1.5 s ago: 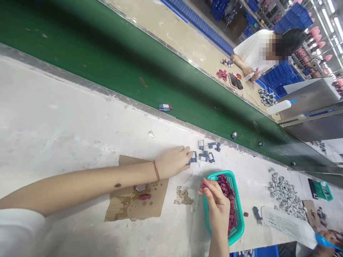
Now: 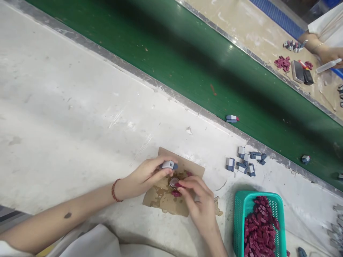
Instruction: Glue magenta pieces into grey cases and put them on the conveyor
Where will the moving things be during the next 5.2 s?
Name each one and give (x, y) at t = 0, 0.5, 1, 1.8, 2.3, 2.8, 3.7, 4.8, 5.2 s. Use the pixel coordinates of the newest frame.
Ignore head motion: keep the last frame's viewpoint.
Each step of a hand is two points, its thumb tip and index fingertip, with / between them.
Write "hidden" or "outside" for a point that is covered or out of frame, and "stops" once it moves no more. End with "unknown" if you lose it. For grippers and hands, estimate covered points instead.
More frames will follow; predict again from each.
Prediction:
grey case: (170, 166) (172, 177) (171, 179) (179, 158) (216, 106) (227, 112) stops
grey case: (230, 164) (230, 164) (230, 164) (230, 164) (230, 164) (213, 161) (173, 152) (173, 176) (173, 179)
magenta piece: (177, 185) (182, 178) (181, 180) (193, 160) (222, 110) (234, 115) stops
magenta piece: hidden hidden hidden hidden (266, 206) (262, 217) (174, 186) (190, 180) (183, 180)
left hand: (170, 167)/(176, 164) (175, 179)/(177, 179) (176, 181)/(175, 181) (175, 157)/(175, 149) (209, 103)/(208, 103) (237, 175)/(235, 167) (177, 155)/(177, 155) (176, 176)/(175, 181) (177, 181)/(175, 184)
right hand: (182, 186)/(177, 185) (185, 181)/(185, 177) (182, 180)/(179, 176) (241, 205)/(234, 198) (262, 209)/(254, 206) (262, 215)/(255, 207) (175, 186)/(171, 191) (196, 181)/(191, 183) (188, 181)/(184, 182)

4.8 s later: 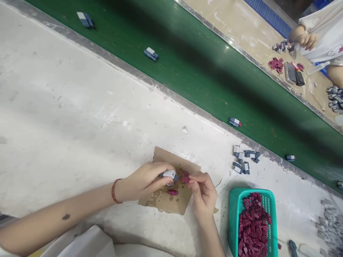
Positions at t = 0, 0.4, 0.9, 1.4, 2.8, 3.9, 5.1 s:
grey case: (169, 175) (169, 178) (169, 180) (169, 181) (302, 164) stops
grey case: (151, 54) (151, 54) (151, 54) (151, 54) (196, 119) (161, 163) (155, 185)
magenta piece: (185, 178) (179, 179) (178, 180) (176, 182) (307, 165) stops
magenta piece: hidden hidden hidden hidden (216, 199) (171, 184) (177, 192)
left hand: (172, 175)/(171, 179) (173, 179)/(171, 183) (174, 180)/(170, 185) (173, 183)/(177, 182) (201, 120)/(196, 115) (169, 164)/(167, 155) (166, 176)/(163, 174)
right hand: (192, 179)/(187, 181) (184, 180)/(180, 181) (179, 180)/(179, 182) (220, 207)/(213, 211) (213, 196)/(210, 188) (173, 184)/(170, 188) (183, 187)/(182, 188)

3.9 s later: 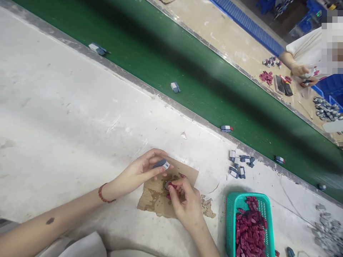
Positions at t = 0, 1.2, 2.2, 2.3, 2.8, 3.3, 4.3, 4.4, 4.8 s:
grey case: (162, 165) (158, 182) (171, 184) (183, 163) (239, 158) (278, 155) stops
grey case: (175, 87) (175, 87) (175, 87) (175, 87) (175, 87) (237, 130) (170, 167) (168, 167) (170, 173)
magenta piece: (170, 186) (177, 190) (180, 188) (190, 167) hidden hidden (282, 155) stops
magenta piece: hidden hidden hidden hidden hidden (261, 221) (169, 188) (170, 188) (174, 189)
left hand: (168, 167)/(167, 159) (166, 178)/(162, 177) (180, 180)/(174, 182) (186, 164)/(182, 165) (214, 114)/(216, 109) (223, 129)/(224, 129) (174, 170)/(170, 166) (174, 171)/(169, 165) (173, 172)/(176, 165)
right hand: (172, 187)/(168, 191) (182, 189)/(180, 190) (179, 191)/(177, 184) (201, 191)/(197, 183) (247, 219)/(240, 212) (257, 220)/(251, 215) (172, 189)/(166, 196) (172, 188)/(166, 196) (177, 187)/(171, 191)

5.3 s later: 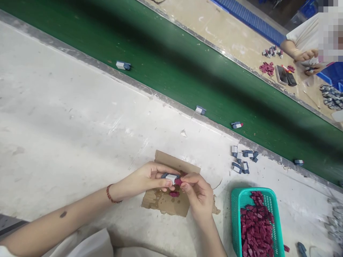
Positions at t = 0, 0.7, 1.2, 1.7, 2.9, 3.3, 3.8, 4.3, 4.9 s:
grey case: (169, 178) (176, 182) (220, 122) (290, 158) stops
grey case: (200, 111) (200, 111) (200, 111) hidden (166, 169) (165, 166) (165, 170) (169, 180) (178, 182)
magenta piece: (178, 181) (183, 187) (225, 123) (294, 160) stops
magenta piece: hidden hidden hidden hidden (172, 184) (170, 182) (181, 182) (180, 181) (186, 185)
left hand: (176, 185)/(181, 176) (180, 190)/(184, 185) (205, 120)/(204, 115) (233, 130)/(236, 129) (171, 171)/(176, 162) (169, 175)/(174, 164) (171, 176)/(168, 169) (171, 185)/(167, 178) (179, 187)/(175, 180)
right hand: (182, 181)/(180, 183) (181, 185)/(177, 187) (258, 214)/(249, 205) (253, 210)/(246, 210) (177, 188)/(167, 188) (180, 189)/(168, 191) (185, 182)/(182, 183) (182, 184)/(180, 182) (183, 188)/(178, 185)

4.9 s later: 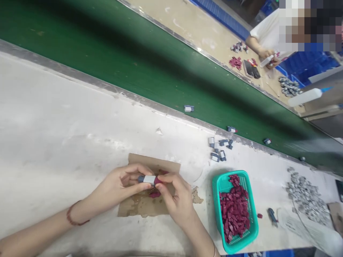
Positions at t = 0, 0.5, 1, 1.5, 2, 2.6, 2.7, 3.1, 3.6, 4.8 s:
grey case: (147, 180) (175, 109) (246, 134) stops
grey case: (189, 109) (189, 109) (211, 121) (203, 123) (124, 147) (126, 158) (130, 160) (135, 171) (139, 179) (173, 97)
magenta piece: (158, 181) (189, 114) (249, 135) stops
magenta piece: hidden hidden (241, 197) (190, 189) (144, 183) (143, 181) (142, 181) (153, 178) (145, 177) (178, 99)
left hand: (155, 185)/(152, 178) (171, 103)/(167, 102) (205, 123)/(209, 121) (199, 131)/(204, 122) (142, 149)/(142, 144) (143, 160)/(144, 160) (143, 163)/(145, 163) (147, 172)/(151, 173) (150, 183)/(146, 183) (177, 103)/(177, 103)
right hand: (160, 184)/(155, 182) (233, 198)/(228, 196) (241, 195)/(236, 188) (190, 185)/(192, 189) (151, 184)/(150, 195) (151, 183)/(150, 194) (151, 183)/(150, 194) (164, 175)/(167, 182) (157, 174)/(160, 181) (227, 187)/(224, 187)

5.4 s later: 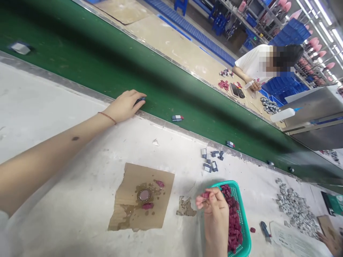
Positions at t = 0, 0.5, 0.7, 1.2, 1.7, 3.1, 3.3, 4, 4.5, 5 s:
grey case: (140, 100) (131, 156) (132, 167) (128, 169) (134, 174) (154, 188) (159, 144) (172, 115) stops
grey case: (20, 49) (20, 49) (20, 49) (20, 49) (20, 49) (20, 49) (20, 49) (131, 98) (137, 129) (123, 168)
magenta piece: (206, 195) (143, 190) (133, 188) (135, 183) (149, 181) (162, 187) (166, 144) (177, 114) stops
magenta piece: hidden hidden hidden hidden hidden hidden hidden (218, 197) (182, 185) (155, 188)
left hand: (143, 100)/(146, 99) (150, 162)/(148, 159) (143, 172)/(138, 167) (138, 175)/(139, 172) (140, 182)/(150, 175) (149, 194)/(151, 192) (157, 148)/(152, 147) (137, 100)/(136, 93) (138, 126)/(140, 127) (133, 170)/(135, 166)
right hand: (210, 191)/(205, 194) (150, 189)/(151, 204) (142, 190)/(141, 206) (144, 189)/(140, 200) (158, 178)/(160, 190) (166, 193)/(157, 207) (212, 200)/(207, 201) (218, 199)/(215, 193) (182, 184)/(177, 182) (157, 187)/(155, 190)

